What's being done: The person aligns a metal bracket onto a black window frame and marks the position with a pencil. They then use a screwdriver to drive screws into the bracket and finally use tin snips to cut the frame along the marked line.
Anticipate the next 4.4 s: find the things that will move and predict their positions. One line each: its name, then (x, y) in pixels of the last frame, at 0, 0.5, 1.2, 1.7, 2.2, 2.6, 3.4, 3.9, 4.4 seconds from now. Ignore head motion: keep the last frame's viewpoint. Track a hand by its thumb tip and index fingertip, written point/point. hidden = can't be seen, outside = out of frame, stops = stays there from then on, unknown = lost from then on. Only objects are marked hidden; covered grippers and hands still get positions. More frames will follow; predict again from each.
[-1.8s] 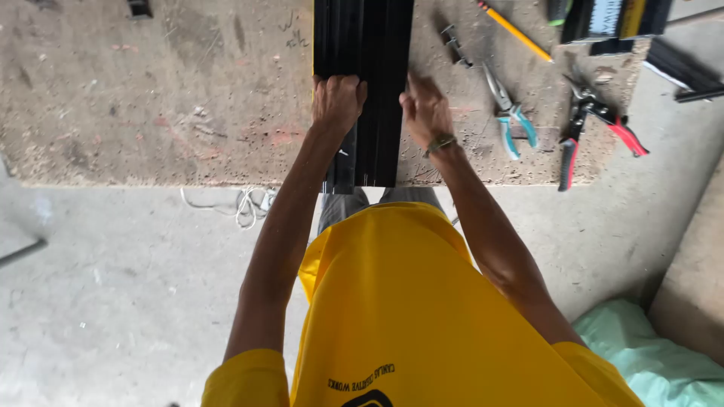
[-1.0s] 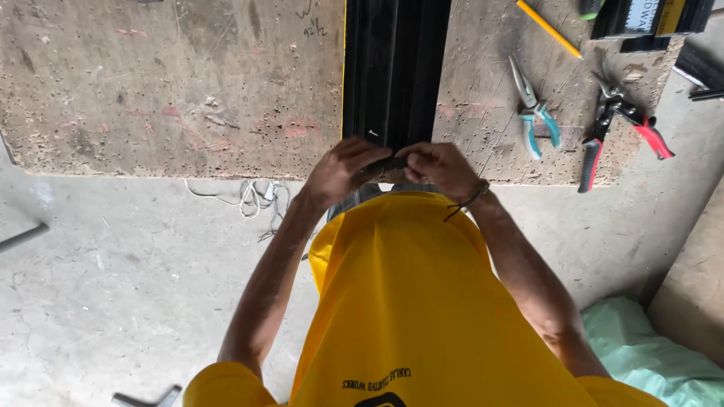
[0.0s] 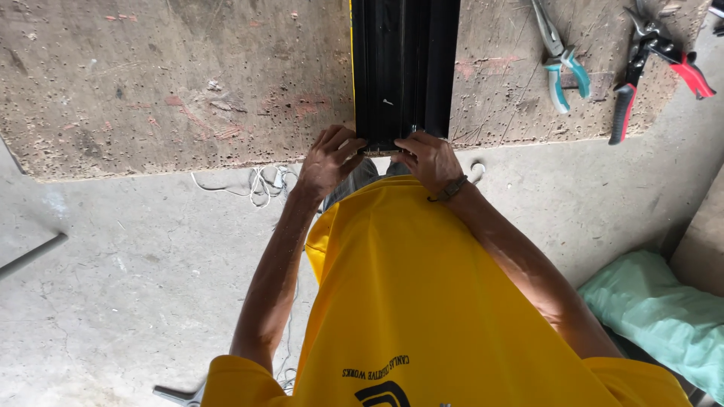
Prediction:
small ribbed metal bracket: (382, 149) (379, 150) (375, 150) (373, 149) (371, 149) (370, 149) (370, 150) (371, 151) (357, 150)
left hand: (364, 154)/(366, 145) (359, 154)/(362, 146) (357, 152)/(359, 144) (358, 153)/(358, 142) (355, 159)/(358, 146) (350, 156)/(356, 142) (349, 154)/(356, 147) (350, 154)/(358, 144) (354, 158)/(359, 129)
right hand: (390, 156)/(394, 142) (392, 156)/(393, 142) (387, 158)/(389, 142) (384, 150)/(388, 148) (382, 152)/(386, 146) (383, 155)/(385, 143) (388, 151)/(389, 148) (388, 154)/(388, 148) (357, 147)/(363, 143)

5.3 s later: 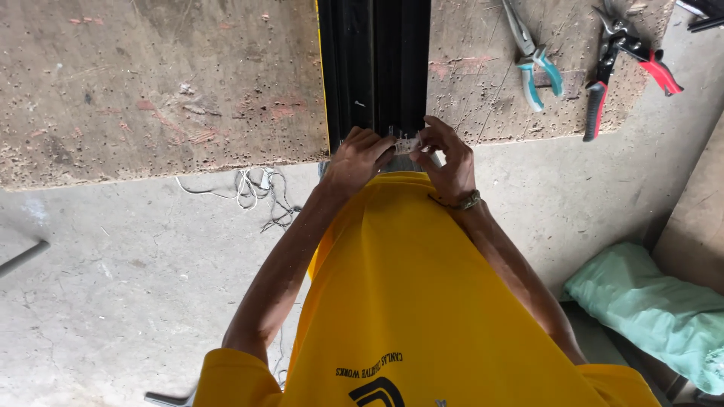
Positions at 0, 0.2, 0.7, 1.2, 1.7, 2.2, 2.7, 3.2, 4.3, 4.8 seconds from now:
small ribbed metal bracket: (404, 140) (410, 136) (407, 135) (405, 134) (404, 136) (403, 136) (402, 136) (401, 134) (418, 132) (421, 130)
left hand: (396, 147)/(400, 140) (401, 140)/(403, 140) (387, 141)/(389, 138) (383, 140)/(386, 138) (386, 139)/(387, 137) (385, 139)/(382, 140) (382, 140)/(386, 134) (385, 139)/(387, 130) (396, 139)/(397, 134) (395, 138)/(397, 134)
right hand: (411, 151)/(429, 117) (419, 145)/(423, 126) (421, 140)/(423, 123) (415, 142)/(418, 121) (419, 140)/(418, 127) (417, 140)/(415, 127) (417, 140)/(415, 126) (418, 138)/(415, 123) (435, 134)/(432, 119) (439, 132)/(435, 116)

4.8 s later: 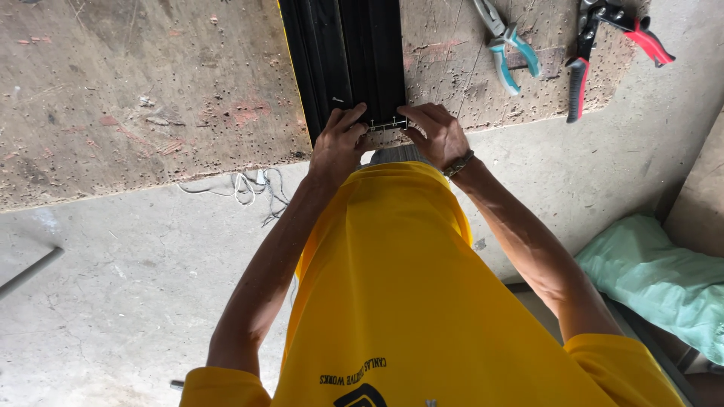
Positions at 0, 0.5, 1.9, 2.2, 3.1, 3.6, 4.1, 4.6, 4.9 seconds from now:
long black window frame profiles: (348, 62) (348, 62) (348, 62) (348, 62) (348, 62) (348, 62) (348, 62) (348, 62) outside
small ribbed metal bracket: (387, 124) (388, 125) (384, 123) (384, 123) (383, 125) (384, 124) (435, 97) (454, 53) (454, 53)
left hand: (363, 134)/(363, 130) (361, 134)/(363, 129) (365, 130)/(368, 118) (364, 132)/(368, 116) (362, 132)/(369, 113) (366, 131)/(367, 117) (361, 111)/(349, 86) (337, 61)/(339, 57) (350, 62)/(335, 53)
right hand: (406, 126)/(399, 110) (401, 127)/(394, 111) (398, 126)/(396, 111) (402, 127)/(395, 110) (401, 126)/(396, 113) (396, 127)/(395, 113) (434, 107)/(442, 88) (395, 56)/(409, 27) (394, 49)/(389, 18)

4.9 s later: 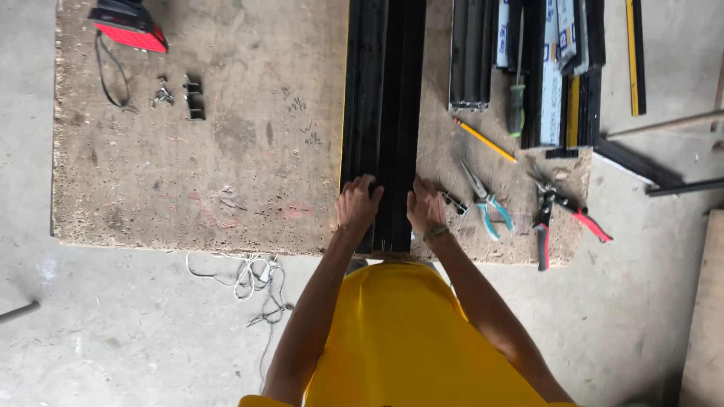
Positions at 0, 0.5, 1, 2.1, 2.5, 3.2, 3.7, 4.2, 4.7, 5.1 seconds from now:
long black window frame profiles: (382, 119) (374, 73) (343, 115) (321, 62) (313, 64) (243, 229) (200, 224) (230, 202) (229, 188) (228, 195)
small ribbed metal bracket: (193, 97) (193, 97) (193, 97) (193, 97) (193, 97) (193, 97) (193, 97) (193, 97) (193, 97) (207, 88)
left hand: (383, 188)/(374, 181) (371, 184)/(367, 181) (340, 210)/(337, 209) (297, 238)/(287, 224) (255, 279)/(247, 262) unknown
right hand: (413, 187)/(412, 169) (401, 192)/(403, 174) (385, 190)/(391, 176) (349, 6)/(353, 15) (319, 31)/(324, 43) (225, 235)/(218, 242) (190, 226)/(178, 232) (251, 202)/(243, 198) (224, 193)/(231, 202) (320, 237)/(319, 234)

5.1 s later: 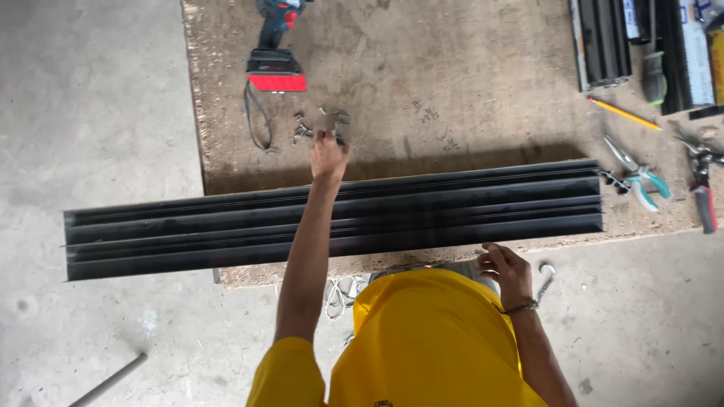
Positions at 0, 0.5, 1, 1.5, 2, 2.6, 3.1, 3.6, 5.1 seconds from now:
small ribbed metal bracket: (340, 128) (525, 184) (622, 183) (651, 169) (687, 164) (684, 170) (677, 171) (709, 168) (591, 186)
left hand: (347, 144)/(334, 135) (501, 195)/(517, 176) (617, 196)/(624, 170) (637, 185)/(656, 144) (674, 185)/(695, 141) (662, 187)/(689, 146) (660, 187)/(680, 145) (673, 202)/(672, 163) (540, 198)/(536, 188)
right hand: (492, 248)/(484, 246) (538, 193)/(548, 162) (616, 194)/(622, 169) (649, 175)/(644, 162) (694, 168)/(675, 163) (680, 180)/(681, 164) (679, 173)/(671, 166) (719, 170)/outside (601, 176)/(590, 157)

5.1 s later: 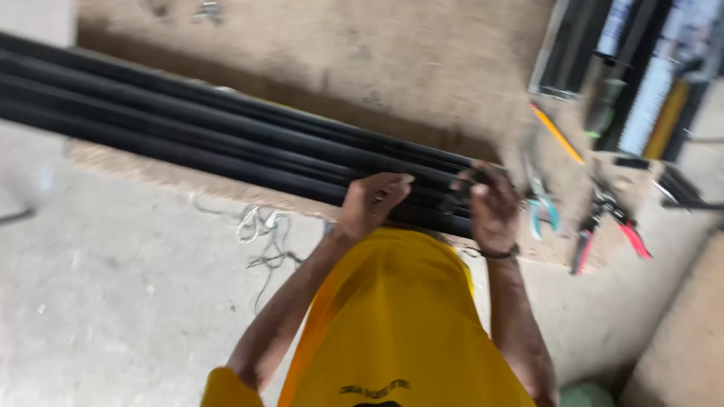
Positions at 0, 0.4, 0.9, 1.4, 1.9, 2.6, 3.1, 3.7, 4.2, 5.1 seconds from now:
small ribbed metal bracket: (462, 192) (469, 204) (457, 218) (432, 224) (463, 237) (505, 191) (507, 192) (510, 191) stops
yellow pencil: (557, 133) (557, 133) (557, 133) (557, 133) (557, 133) (557, 133) (557, 133) (542, 130) (531, 166) (547, 210)
left hand: (405, 186)/(411, 175) (465, 202)/(463, 194) (455, 215)/(454, 222) (422, 211)/(418, 225) (426, 232)/(426, 237) (399, 223)/(407, 207) (493, 210)/(518, 172) (496, 209)/(522, 169) stops
right hand: (476, 185)/(478, 162) (487, 196)/(485, 174) (477, 212)/(469, 187) (440, 221)/(444, 201) (470, 223)/(452, 205) (503, 181)/(508, 169) (521, 175)/(523, 163) (548, 147)/(560, 134) (524, 177)/(528, 172) (521, 190)/(529, 182)

